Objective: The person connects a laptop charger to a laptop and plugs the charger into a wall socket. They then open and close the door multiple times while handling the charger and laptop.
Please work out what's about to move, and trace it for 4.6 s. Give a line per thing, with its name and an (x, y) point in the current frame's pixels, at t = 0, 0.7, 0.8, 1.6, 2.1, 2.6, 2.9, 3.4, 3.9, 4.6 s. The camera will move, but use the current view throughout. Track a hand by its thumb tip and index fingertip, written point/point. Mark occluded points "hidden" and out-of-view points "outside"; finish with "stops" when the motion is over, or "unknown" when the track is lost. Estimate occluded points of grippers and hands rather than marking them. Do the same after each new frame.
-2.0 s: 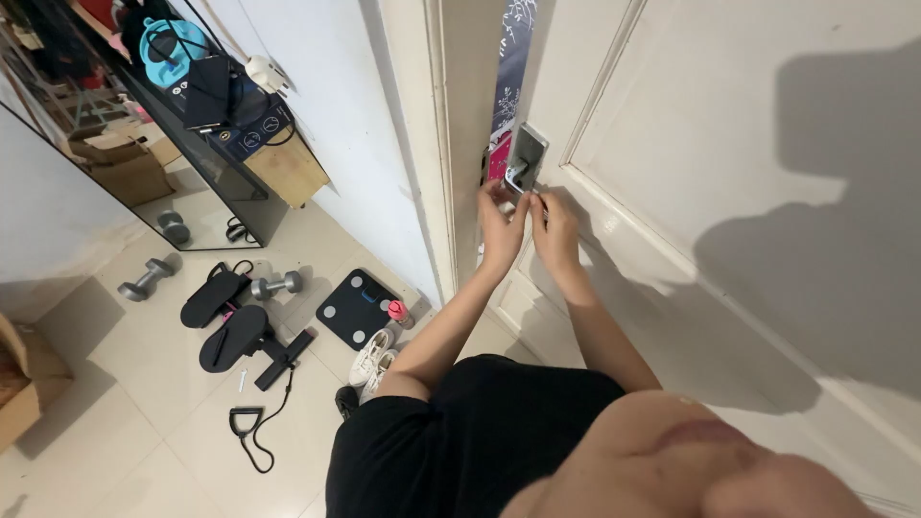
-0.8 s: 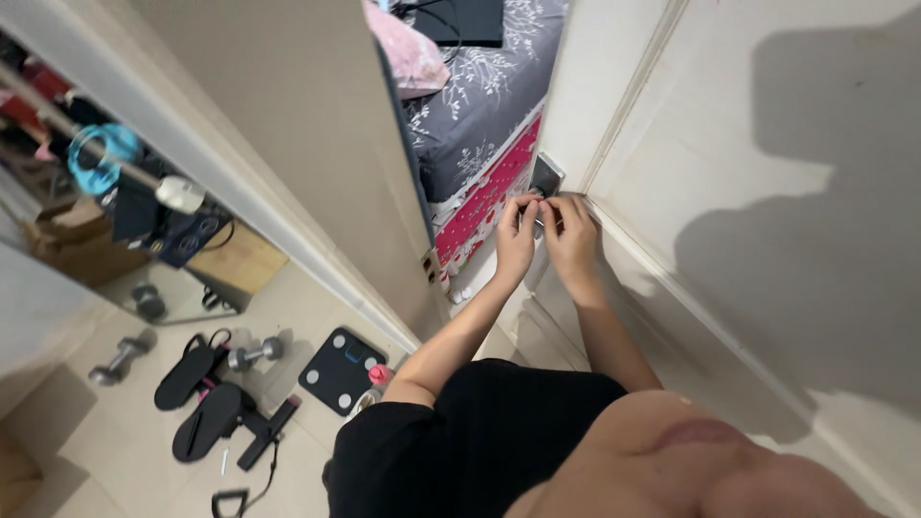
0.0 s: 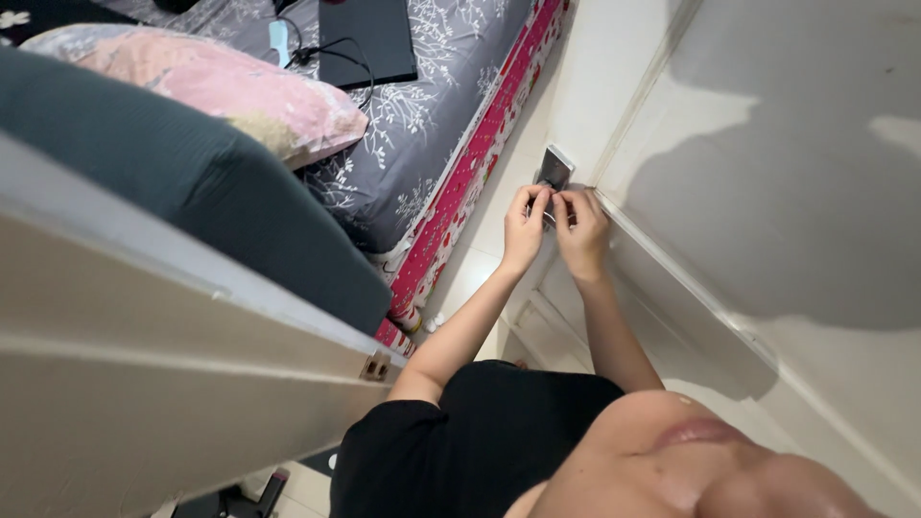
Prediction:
white panelled door: (712, 230) (767, 186) (774, 183) (793, 156) (792, 151) (792, 140) (797, 131) (789, 150) (783, 113) (718, 85)
left hand: (545, 193)/(549, 195) (596, 142)/(603, 149) (604, 137)/(610, 139) (668, 98)/(678, 81) (695, 78)/(714, 77) (712, 71)/(733, 80) (722, 71)/(740, 89) (742, 81)/(733, 127) (734, 95)/(739, 119) (680, 86)/(690, 103)
right hand: (557, 197)/(560, 196) (609, 156)/(613, 154) (615, 151)/(619, 150) (652, 104)/(672, 93) (668, 93)/(685, 86) (687, 87)/(704, 77) (703, 80)/(714, 73) (702, 76)/(715, 69) (692, 66)/(705, 61) (661, 72)/(664, 65)

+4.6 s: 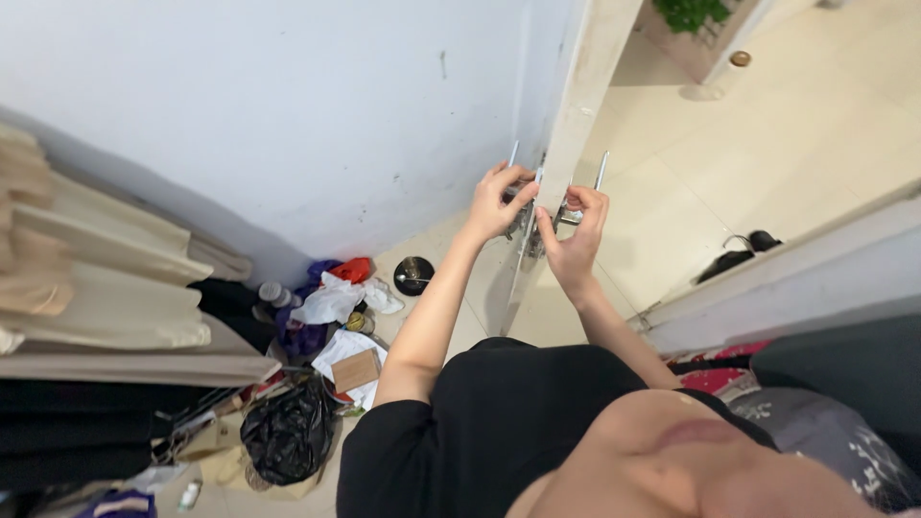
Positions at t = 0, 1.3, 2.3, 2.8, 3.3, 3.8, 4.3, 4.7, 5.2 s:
white panelled door: (573, 122) (698, 106) (761, 63) (778, 14) outside outside outside outside (817, 271)
left hand: (536, 186)/(532, 176) (681, 211)/(689, 204) (775, 190)/(790, 180) (814, 175)/(824, 169) (838, 164)/(841, 158) (846, 161)/(846, 156) (849, 159)/(851, 153) (853, 157)/(869, 147) (901, 184)/outside
right hand: (539, 210)/(569, 189) (679, 225)/(702, 192) (785, 193)/(793, 186) (821, 184)/(828, 175) (843, 174)/(849, 162) (852, 170)/(856, 158) (856, 168)/(860, 158) (859, 161)/(872, 151) (895, 192)/outside

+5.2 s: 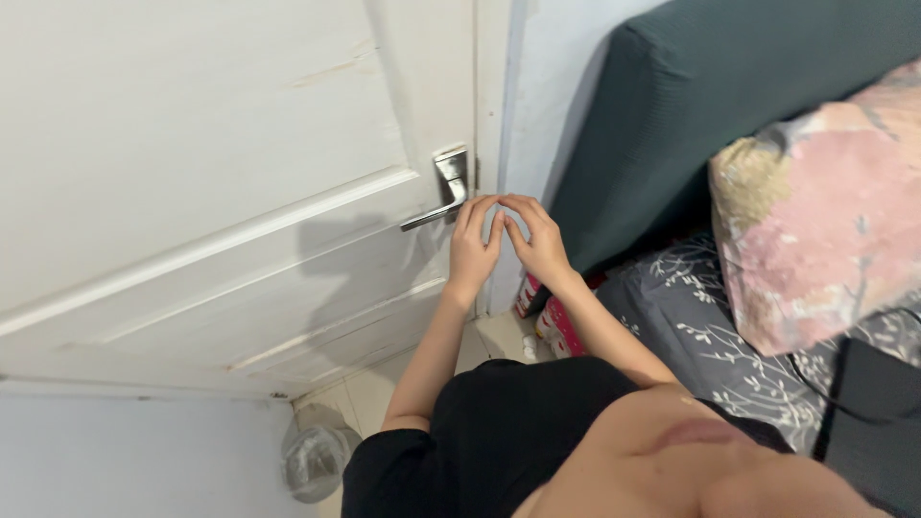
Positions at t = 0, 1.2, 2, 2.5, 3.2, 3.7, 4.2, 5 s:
left hand: (501, 214)/(496, 197) (857, 399)/(871, 383) outside outside outside outside outside outside
right hand: (506, 218)/(501, 199) (856, 413)/(889, 396) outside outside outside outside outside outside

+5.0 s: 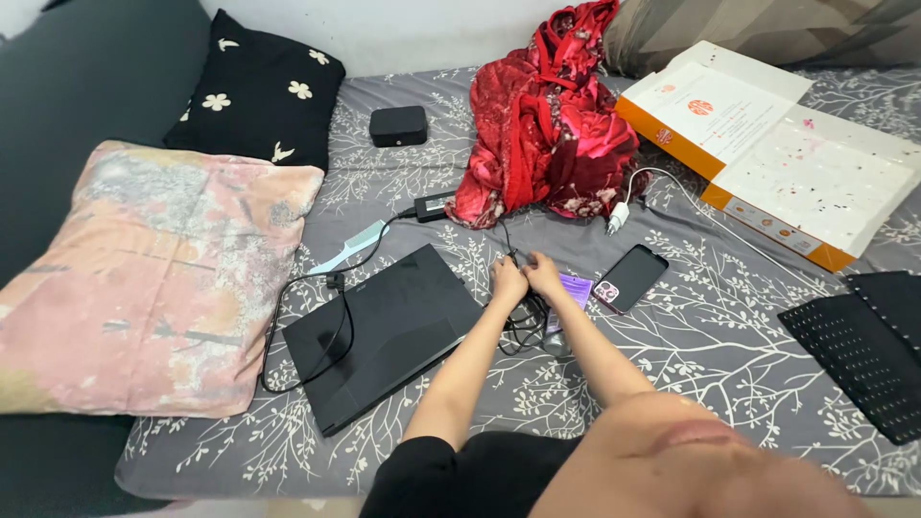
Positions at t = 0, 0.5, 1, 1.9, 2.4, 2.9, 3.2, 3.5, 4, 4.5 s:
black laptop charger with cable: (435, 207) (436, 206) (438, 208) (511, 310) (524, 333) (523, 337) (525, 341) (524, 343) (515, 350) (537, 324)
left hand: (524, 266)/(509, 251) (524, 277)/(513, 278) (515, 261)/(511, 260) (518, 231)/(517, 216) (552, 265)/(549, 248) (545, 262)/(551, 272) (538, 268)/(548, 272) (535, 285)/(540, 256) (531, 278)/(522, 254) (496, 231)/(492, 213)
right hand: (520, 262)/(528, 245) (513, 268)/(511, 267) (512, 252)/(511, 250) (531, 247)/(527, 210) (553, 231)/(554, 215) (558, 240)/(559, 240) (548, 265)/(547, 261) (552, 277)/(555, 276) (549, 273)/(544, 272) (575, 289)/(595, 241)

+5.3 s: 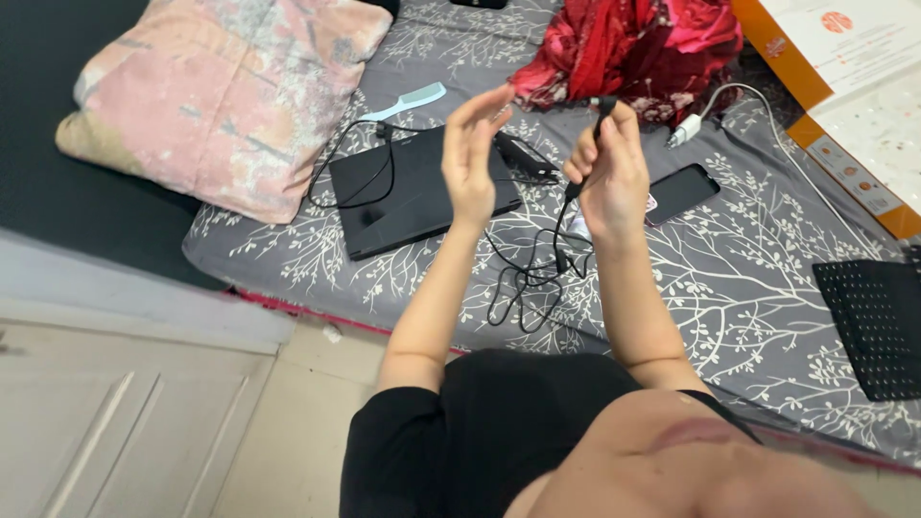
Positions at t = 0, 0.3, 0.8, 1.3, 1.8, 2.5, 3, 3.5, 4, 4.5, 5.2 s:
black laptop: (414, 190) (414, 190) (414, 190) (414, 190) (419, 179) (428, 182) (418, 167) (400, 172) (372, 170) (361, 169) (359, 172)
black laptop charger with cable: (540, 237) (524, 249) (492, 256) (482, 233) (502, 238) (506, 242) (503, 164) (482, 162) (473, 158) (464, 156) (466, 157)
left hand: (482, 124)/(490, 97) (425, 202)/(431, 181) (372, 229)/(375, 211) (363, 219)/(361, 206) (401, 253)/(391, 214) (408, 236)/(409, 211) (379, 201)/(380, 180) (352, 201)/(345, 181) (328, 192)/(321, 172) (329, 190)/(311, 176) (325, 194)/(309, 181)
right hand: (612, 119)/(606, 110) (560, 168)/(551, 158) (503, 200)/(495, 192) (440, 207)/(437, 204) (465, 216)/(462, 214) (468, 203)/(464, 204) (459, 173)/(452, 175) (436, 157)/(431, 156) (424, 145)/(415, 143) (401, 152)/(398, 148) (395, 160)/(391, 154)

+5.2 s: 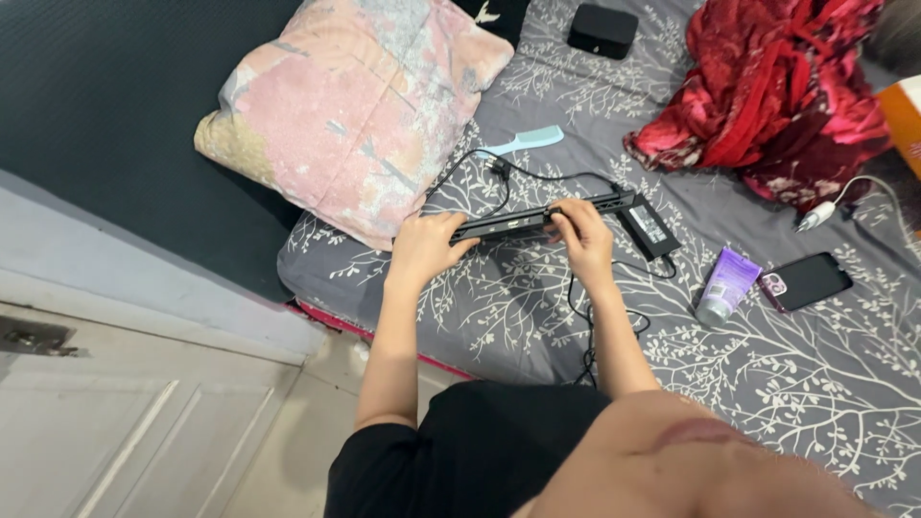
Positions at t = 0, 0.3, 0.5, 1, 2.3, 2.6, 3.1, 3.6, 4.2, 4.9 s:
black laptop: (518, 223) (517, 222) (514, 220) (507, 197) (508, 207) (510, 206) (509, 206) (511, 207) (529, 226) (517, 251)
left hand: (477, 241)/(460, 223) (475, 238)/(459, 221) (475, 236)/(458, 220) (468, 208)/(449, 194) (470, 218)/(454, 200) (472, 218)/(454, 202) (473, 218)/(453, 205) (476, 217)/(457, 200) (480, 248)/(467, 226) (482, 299)/(486, 273)
right hand: (557, 216)/(553, 208) (551, 215)/(548, 206) (550, 214)/(550, 202) (565, 164)/(556, 162) (541, 197)/(538, 177) (539, 199)/(538, 180) (540, 199)/(535, 179) (553, 195)/(551, 177) (625, 195)/(615, 194) (619, 255)/(617, 237)

